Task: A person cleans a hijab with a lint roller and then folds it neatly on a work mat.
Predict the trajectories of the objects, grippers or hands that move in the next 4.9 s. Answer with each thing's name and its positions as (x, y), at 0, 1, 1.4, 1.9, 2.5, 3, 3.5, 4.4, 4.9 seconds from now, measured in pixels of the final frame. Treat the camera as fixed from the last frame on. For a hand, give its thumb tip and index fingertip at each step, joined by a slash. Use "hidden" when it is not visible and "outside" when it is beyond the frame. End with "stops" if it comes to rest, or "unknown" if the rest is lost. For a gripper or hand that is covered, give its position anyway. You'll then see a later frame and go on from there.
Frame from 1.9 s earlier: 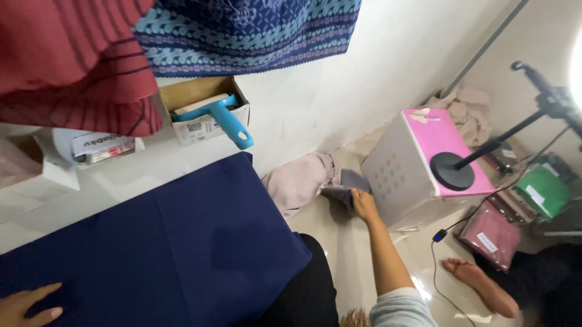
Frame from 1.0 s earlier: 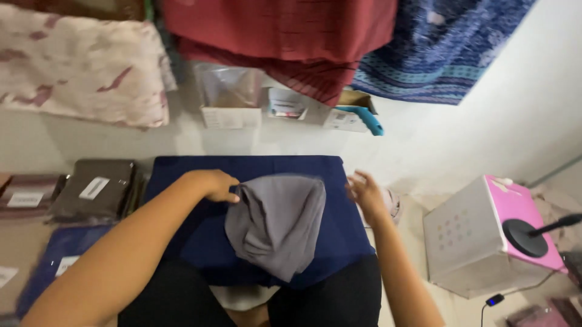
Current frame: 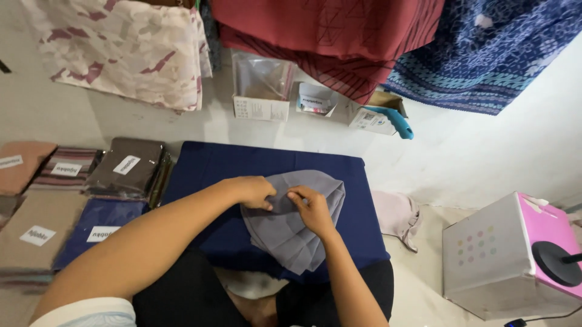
gray hijab: (293, 218) (295, 206) (294, 202) (273, 211) (222, 233) (250, 249) (253, 256) (311, 243) (295, 212)
left hand: (271, 209)/(268, 204) (273, 131)/(269, 135) (128, 86)/(134, 93) (116, 74)/(121, 71) (138, 78)/(157, 77) (269, 166)/(270, 170) (288, 193)/(284, 179) (242, 212)/(244, 211) (42, 51)/(50, 47)
right hand: (288, 194)/(284, 193) (371, 179)/(367, 183) (468, 203)/(468, 212) (331, 218)/(342, 192) (323, 254)/(319, 238) (266, 180)/(268, 177) (281, 161)/(288, 158) (495, 154)/(494, 152) (548, 173)/(556, 176)

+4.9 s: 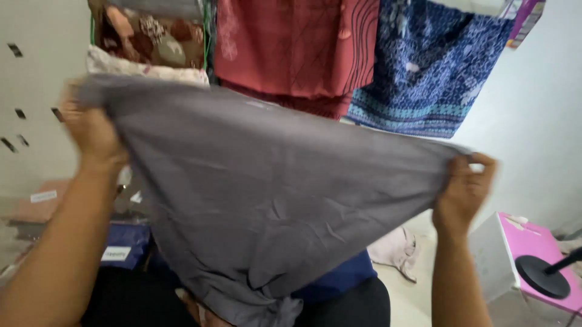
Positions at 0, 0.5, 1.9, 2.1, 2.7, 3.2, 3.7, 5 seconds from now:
gray hijab: (268, 191) (270, 226) (264, 217) (264, 217) (269, 216) (256, 219) (261, 213) (257, 212)
left hand: (109, 86)/(113, 84) (176, 145)/(175, 150) (196, 186)/(199, 186) (204, 183)/(202, 185) (209, 181)/(204, 181) (202, 172)/(198, 168) (158, 141)/(149, 138) (196, 180)/(183, 175)
right hand: (459, 159)/(466, 161) (389, 174)/(393, 177) (346, 193)/(347, 193) (341, 191)/(346, 191) (348, 196)/(349, 189) (345, 195)/(348, 194) (405, 188)/(404, 183) (369, 178)/(367, 180)

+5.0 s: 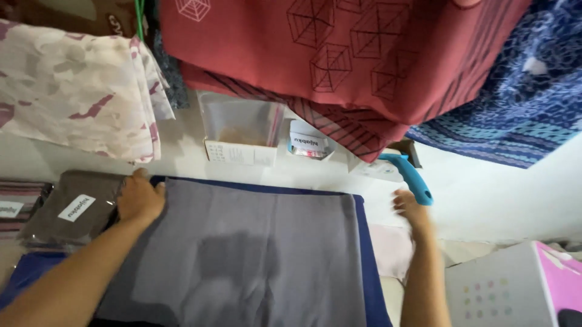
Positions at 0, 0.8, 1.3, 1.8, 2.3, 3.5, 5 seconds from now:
gray hijab: (250, 254) (255, 273) stops
blue lint roller: (406, 170) (385, 189) (175, 216) (270, 275) (209, 176) (302, 263) (358, 207)
left hand: (161, 184)/(142, 176) (113, 290)/(103, 287) (131, 295)/(133, 279) (130, 298)/(134, 277) (127, 298)/(128, 279) (137, 293)/(125, 286) (173, 262)/(180, 233)
right hand: (403, 193)/(397, 192) (408, 232)/(409, 213) (186, 232)/(184, 218) (289, 293)/(282, 274) (218, 195)/(219, 179) (317, 296)/(320, 272) (365, 226)/(373, 212)

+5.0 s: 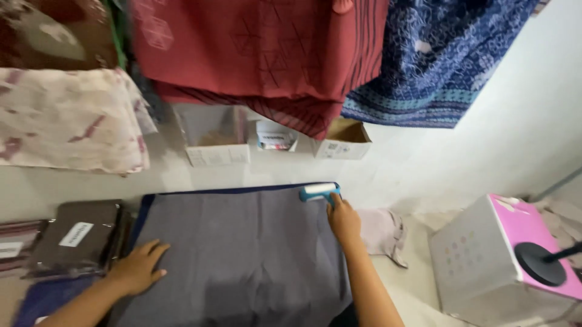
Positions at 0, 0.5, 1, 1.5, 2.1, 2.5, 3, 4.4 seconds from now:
gray hijab: (241, 259) (241, 259) (241, 259) (234, 274) (238, 274) (237, 278) (233, 265) (240, 243)
blue lint roller: (322, 193) (353, 159) (358, 154) (350, 146) stops
left hand: (162, 272)/(165, 245) (154, 268)/(150, 237) (119, 299)/(103, 315) outside outside (67, 277)/(85, 275) (96, 238)/(102, 240) (143, 205)/(128, 206)
right hand: (329, 206)/(334, 193) (383, 185)/(382, 165) (379, 144)/(365, 146) (353, 307)/(354, 316) (354, 304)/(356, 308) (381, 266)/(379, 268) (355, 221)/(355, 224) (336, 188)/(337, 190)

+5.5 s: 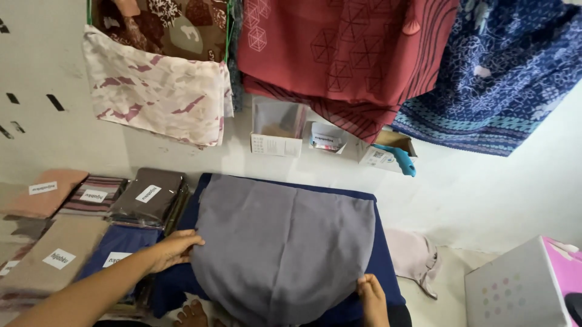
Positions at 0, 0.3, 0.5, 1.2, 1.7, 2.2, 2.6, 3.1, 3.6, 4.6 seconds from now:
gray hijab: (284, 245) (282, 249) (281, 247) (281, 247) (281, 231) stops
blue lint roller: (400, 157) (400, 157) (400, 157) (400, 157) (392, 148) (332, 230) (230, 217) (254, 244) (254, 198) (307, 215)
left hand: (201, 243)/(200, 246) (187, 248)/(183, 240) (181, 250)/(175, 254) (180, 249)/(168, 257) (179, 259)/(171, 256) (185, 255)/(177, 257) (182, 255)/(176, 256) (179, 259)/(174, 257) stops
right hand: (362, 281)/(359, 285) (374, 279)/(371, 281) (374, 287)/(385, 278) (386, 289)/(390, 280) (395, 155)/(406, 147) (369, 237)/(367, 236) (242, 229)/(242, 215) (274, 258)/(266, 245) (264, 213)/(264, 199) (315, 235)/(318, 218)

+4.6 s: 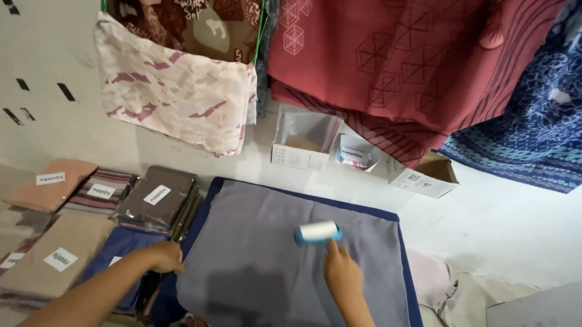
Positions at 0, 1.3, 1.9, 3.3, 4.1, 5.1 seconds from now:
gray hijab: (293, 259) (293, 259) (293, 259) (296, 262) (296, 275) (290, 239)
blue lint roller: (320, 234) (353, 213) (399, 316) (428, 175) stops
left hand: (180, 272)/(174, 270) (166, 272)/(159, 272) (173, 272)/(166, 273) (190, 260)/(177, 268) (176, 247)/(181, 248) (212, 164)/(201, 165)
right hand: (328, 258)/(332, 240) (356, 231)/(363, 218) outside (433, 289)/(421, 281) outside (394, 215)/(390, 210)

